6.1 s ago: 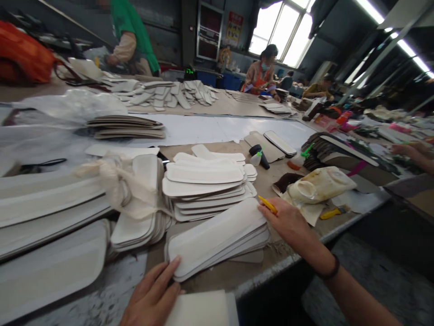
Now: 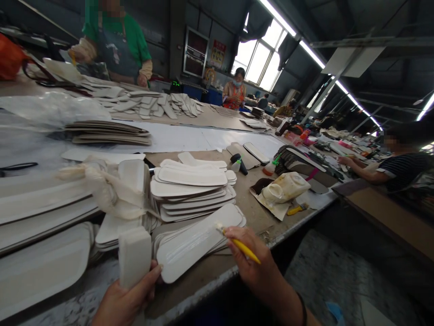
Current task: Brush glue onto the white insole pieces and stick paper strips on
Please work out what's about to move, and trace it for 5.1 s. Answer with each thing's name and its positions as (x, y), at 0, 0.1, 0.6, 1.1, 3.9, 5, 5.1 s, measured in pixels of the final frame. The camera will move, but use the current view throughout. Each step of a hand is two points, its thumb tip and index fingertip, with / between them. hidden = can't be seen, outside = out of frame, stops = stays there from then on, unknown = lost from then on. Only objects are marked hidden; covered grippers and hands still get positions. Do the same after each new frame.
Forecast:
yellow-handled glue brush: (239, 244) (243, 233) (215, 244) (256, 220) (249, 241) (172, 245) (169, 247)
bundle of white paper strips: (135, 270) (137, 265) (136, 273) (124, 278) (125, 299) (131, 271) (133, 266)
white paper strip: hidden hidden hidden hidden (229, 260) (201, 249) (198, 248)
left hand: (167, 262)/(159, 269) (166, 261)/(159, 267) (162, 266)/(160, 268) (157, 262)/(153, 270) (158, 280)/(154, 279) (161, 258)/(155, 277) (164, 256)/(155, 277)
right hand: (233, 244)/(225, 236) (237, 234)/(229, 226) (210, 241)/(206, 240) (249, 220)/(245, 215) (228, 242)/(234, 252) (172, 256)/(180, 249) (171, 259)/(179, 251)

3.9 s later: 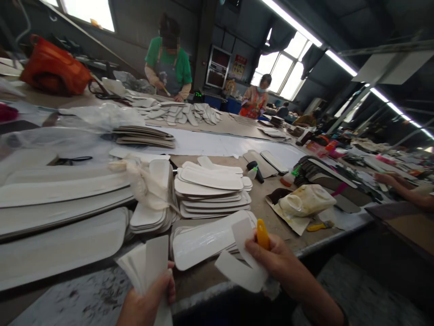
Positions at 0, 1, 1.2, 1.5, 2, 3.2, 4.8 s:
yellow-handled glue brush: (264, 243) (188, 238) (186, 240) (247, 224) (243, 218) (267, 216) (252, 168)
bundle of white paper strips: (149, 276) (155, 254) (156, 250) (157, 251) (158, 252) (157, 253) hidden
white insole piece: (212, 239) (212, 239) (212, 239) (212, 239) (212, 239) (212, 239) (212, 174)
white paper strip: (243, 258) (214, 248) (212, 245) (212, 240) (211, 243) (212, 243) (211, 175)
left hand: (177, 265)/(172, 266) (179, 247)/(173, 264) (182, 246)/(173, 265) (180, 248)/(172, 266) stops
right hand: (243, 241)/(247, 252) (188, 248)/(194, 245) (187, 251)/(194, 246) (241, 230)/(245, 234) (242, 224)/(246, 225) (260, 217)/(263, 223) (244, 168)/(250, 175)

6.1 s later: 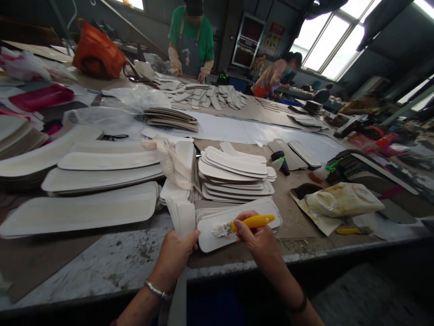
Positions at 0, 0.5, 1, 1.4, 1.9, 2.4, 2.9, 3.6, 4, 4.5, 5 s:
yellow-handled glue brush: (243, 225) (287, 216) (267, 240) (234, 240) (275, 227) (237, 236) (271, 223) (214, 217) (215, 221) (268, 210) (264, 208)
bundle of white paper strips: (182, 225) (180, 223) (180, 224) (179, 223) (167, 226) (189, 247) (170, 246) (181, 229) (184, 225) (186, 225) (188, 222)
white paper strip: hidden hidden hidden hidden hidden (212, 237) (262, 246) (238, 238) (239, 239) (232, 226) (232, 226)
left hand: (200, 228)/(197, 238) (200, 229)/(193, 245) (199, 226)/(195, 245) (201, 226)/(197, 237) (189, 224)/(191, 236) (216, 248)/(215, 250) (199, 242)/(197, 252) (200, 233)/(198, 243) (202, 228)/(195, 245) (203, 229)/(197, 247) (208, 227)/(200, 244)
right hand: (234, 219)/(237, 221) (282, 211)/(280, 214) (257, 234)/(253, 230) (228, 234)/(225, 234) (264, 219)/(257, 226) (215, 233)/(222, 239) (252, 220)/(255, 229) (212, 226)/(219, 228) (218, 231)/(223, 230) (267, 213)/(269, 216) (266, 213)/(267, 214)

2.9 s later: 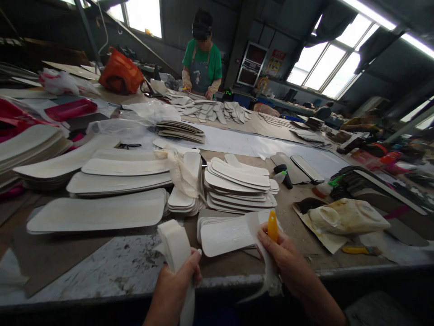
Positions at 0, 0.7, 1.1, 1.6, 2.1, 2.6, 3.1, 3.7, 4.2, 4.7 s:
yellow-handled glue brush: (273, 234) (218, 226) (218, 230) (271, 222) (267, 220) (288, 222) (288, 228) (290, 237) (299, 203) (251, 228)
bundle of white paper strips: (176, 251) (186, 235) (189, 232) (191, 231) (194, 229) (190, 232) (178, 236) (179, 227) (190, 217) (191, 229)
white insole piece: (237, 234) (237, 234) (237, 234) (237, 234) (237, 234) (237, 234) (236, 233) (238, 225) (247, 166) (247, 166)
white paper strip: (264, 255) (240, 248) (241, 250) (234, 236) (234, 236) (236, 237) (235, 235) (235, 228) hidden hidden
left hand: (204, 248)/(201, 259) (204, 241)/(202, 250) (206, 236)/(199, 252) (207, 237)/(200, 254) (212, 235)/(204, 251) (208, 237)/(200, 253) (200, 236)/(193, 246) (200, 221)/(193, 227) (208, 224)/(201, 232) (207, 236)/(202, 244)
right hand: (255, 229)/(257, 239) (215, 235)/(222, 237) (221, 240)/(226, 240) (270, 225)/(271, 228) (268, 225)/(270, 227) (285, 223)/(283, 229) (271, 227)/(278, 237) (276, 225)/(281, 238) (283, 189)/(285, 200) (252, 217)/(245, 227)

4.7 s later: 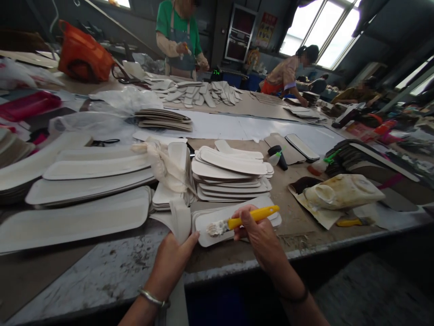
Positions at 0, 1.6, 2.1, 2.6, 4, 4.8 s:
yellow-handled glue brush: (243, 219) (269, 242) (241, 244) (276, 223) (224, 252) (223, 221)
bundle of white paper strips: (180, 226) hidden (179, 236) (181, 235) (181, 262) (179, 235)
white paper strip: hidden hidden hidden hidden (197, 266) (236, 249)
right hand: (242, 208)/(237, 218) (265, 235)/(257, 226) (238, 240)/(230, 237) (267, 218)/(263, 215) (200, 251)/(210, 252) (219, 233)/(228, 238)

